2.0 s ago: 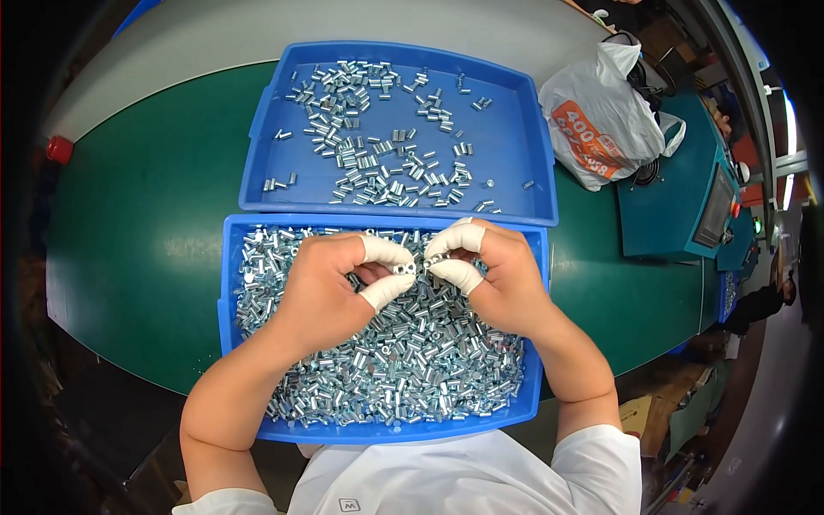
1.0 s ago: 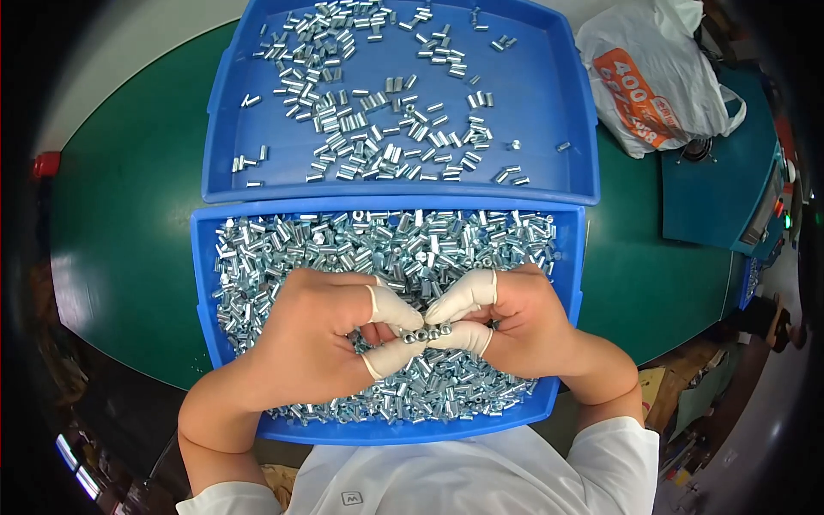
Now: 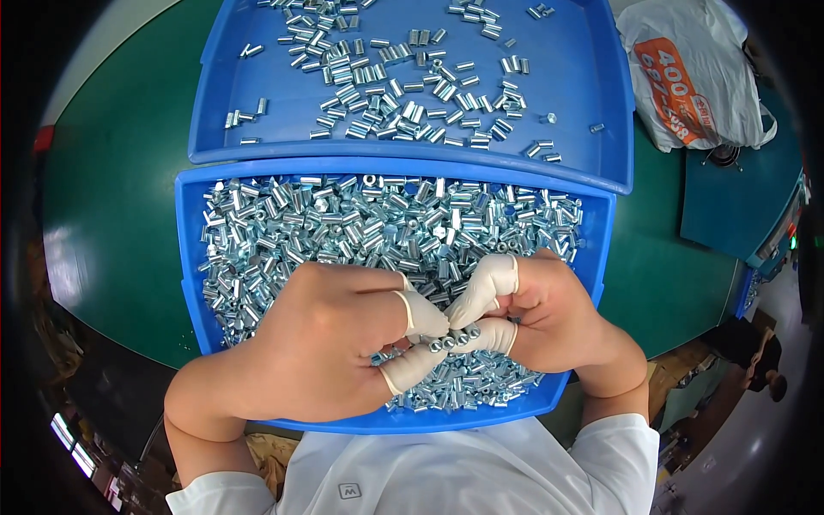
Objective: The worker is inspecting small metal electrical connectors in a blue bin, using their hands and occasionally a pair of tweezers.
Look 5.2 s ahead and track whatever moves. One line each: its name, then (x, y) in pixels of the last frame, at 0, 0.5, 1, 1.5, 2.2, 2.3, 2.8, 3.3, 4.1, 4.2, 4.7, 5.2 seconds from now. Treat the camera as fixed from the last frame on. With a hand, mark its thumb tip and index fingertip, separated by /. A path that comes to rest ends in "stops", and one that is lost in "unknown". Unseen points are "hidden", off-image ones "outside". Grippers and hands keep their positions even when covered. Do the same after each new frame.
bunch of small silver connectors: (455, 340) (459, 338) (454, 343) (452, 346) (460, 339) (459, 336) (452, 321) (447, 308) hidden hidden hidden hidden
left hand: (430, 351)/(437, 333) (427, 344)/(441, 325) (425, 351)/(436, 329) (425, 350)/(437, 330) (436, 354)/(445, 327) (435, 349)/(441, 331) (435, 341)/(432, 328) (433, 335)/(434, 311) (349, 174)/(345, 111) (374, 225)/(384, 172) (360, 254)/(378, 220) (363, 249)/(375, 217)
right hand: (457, 345)/(458, 326) (459, 335)/(462, 321) (456, 349)/(460, 330) (456, 350)/(458, 329) (463, 351)/(463, 322) (462, 350)/(462, 321) (459, 336)/(454, 315) (457, 326)/(450, 308) (497, 205)/(491, 169) (473, 233)/(465, 210) (462, 256)/(451, 236) (451, 261)/(447, 242)

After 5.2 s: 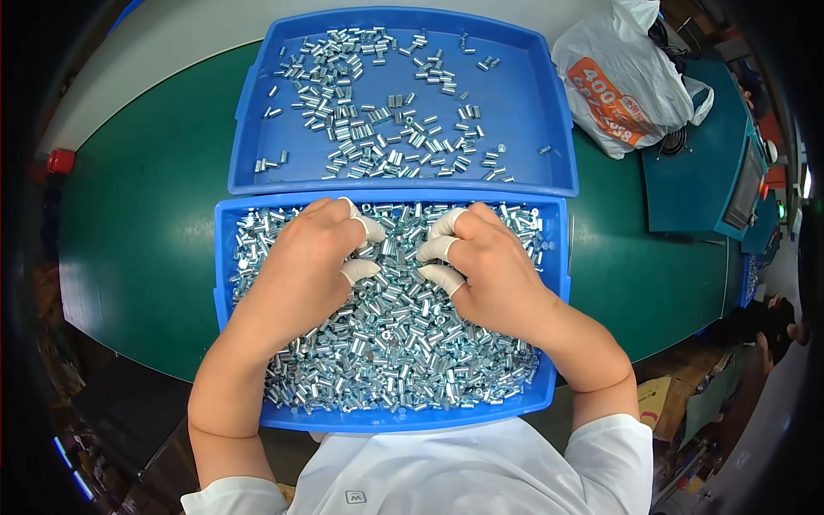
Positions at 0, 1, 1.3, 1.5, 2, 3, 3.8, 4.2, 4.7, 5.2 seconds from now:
bunch of small silver connectors: hidden hidden hidden hidden hidden (424, 264) (420, 267) (423, 287) (426, 322) (434, 336)
left hand: (364, 265)/(371, 238) (365, 257)/(365, 239) (366, 263)/(374, 240) (361, 262)/(374, 239) (340, 265)/(365, 241) (354, 269)/(362, 255) (412, 280)/(408, 258) (412, 297)/(409, 274) (411, 333)/(408, 314) (418, 343)/(413, 327)
right hand: (434, 272)/(428, 255) (428, 265)/(426, 251) (435, 260)/(415, 252) (436, 260)/(404, 254) (430, 256)/(406, 235) (430, 264)/(424, 260) (426, 274)/(420, 255) (427, 299)/(426, 277) (432, 337)/(434, 315) (436, 347)/(441, 324)

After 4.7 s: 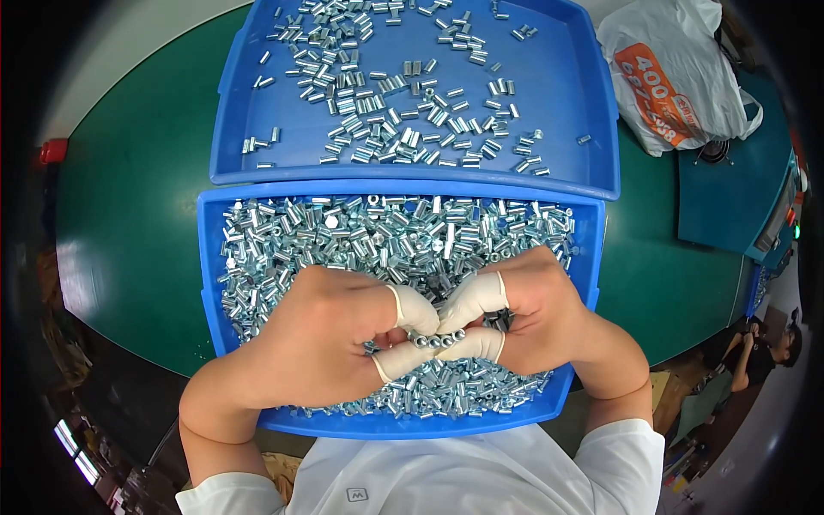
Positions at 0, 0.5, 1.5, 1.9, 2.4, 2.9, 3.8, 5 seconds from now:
bunch of small silver connectors: (440, 340) (449, 359) (446, 367) (445, 369) (439, 376) (441, 380) (442, 367) (432, 332)
left hand: (422, 351)/(420, 333) (430, 365)/(425, 350) (430, 374)/(427, 358) (430, 376)/(426, 361) (421, 383)/(423, 368) (423, 387)/(421, 370) (430, 377)/(424, 359) (426, 350)/(422, 326)
right hand: (445, 355)/(450, 332) (450, 371)/(457, 344) (454, 371)/(452, 351) (452, 373)/(451, 354) (450, 390)/(451, 362) (452, 386)/(454, 363) (449, 383)/(451, 353) (442, 360)/(443, 328)

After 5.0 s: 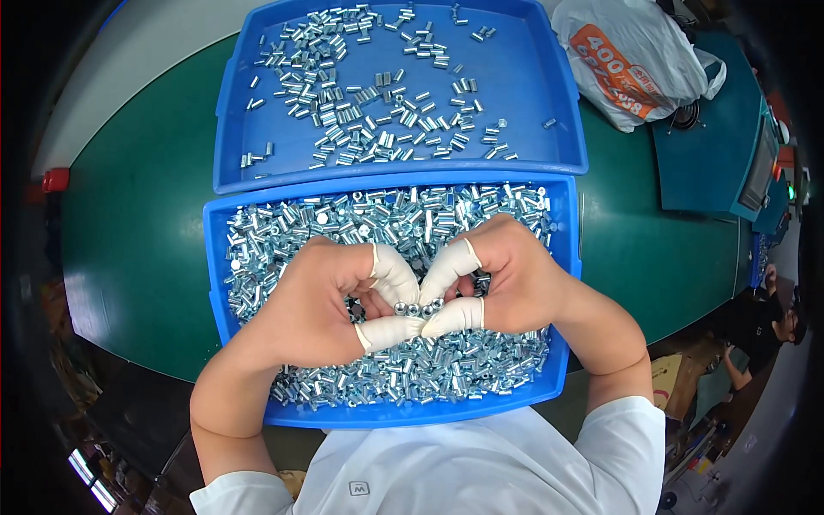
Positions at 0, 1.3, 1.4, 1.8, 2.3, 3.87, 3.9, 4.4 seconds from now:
bunch of small silver connectors: (418, 308) (428, 290) (429, 293) (399, 263) (420, 275) (383, 239) stops
thin metal tweezers: (582, 210) (582, 210) (582, 210) (582, 210) (594, 269) (545, 265) (547, 265) (487, 262)
left hand: (415, 325)/(408, 302) (423, 304)/(441, 277) (420, 307)/(432, 284) (396, 279)/(401, 257) (409, 291)/(420, 274) (383, 247)/(382, 226) (382, 247)/(381, 226) (390, 250)/(388, 229)
right hand: (430, 334)/(428, 303) (434, 301)/(420, 280) (436, 303)/(420, 280) (582, 253)/(589, 238) (592, 261)/(584, 243) (498, 260)/(469, 249) (502, 264)/(466, 249) (436, 259)/(426, 250)

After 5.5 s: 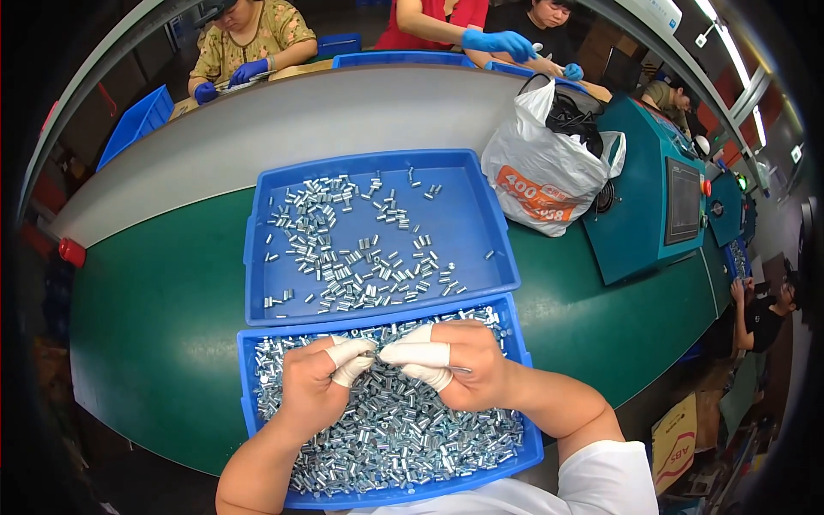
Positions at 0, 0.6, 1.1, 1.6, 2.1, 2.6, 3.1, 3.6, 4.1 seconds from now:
bunch of small silver connectors: (369, 354) (363, 357) (366, 360) (371, 362) (369, 367) (363, 362) (371, 373) (370, 369) (372, 377)
thin metal tweezers: (426, 363) (423, 356) (429, 353) (429, 364) (432, 354) (430, 371) (433, 368) (431, 377) (435, 380)
left hand: (370, 360)/(371, 347) (364, 361)/(363, 346) (370, 365)/(367, 349) (372, 365)/(370, 351) (370, 371)/(368, 352) (353, 364)/(353, 353) (362, 369)/(364, 369) (360, 362)/(363, 363) (363, 371)/(368, 372)
right hand: (405, 362)/(383, 352) (402, 369)/(384, 356) (401, 360)/(388, 353) (404, 371)/(387, 365) (405, 362)/(384, 361) (404, 372)/(380, 358) (409, 375)/(384, 369) (401, 382)/(387, 374) (402, 389)/(383, 378)

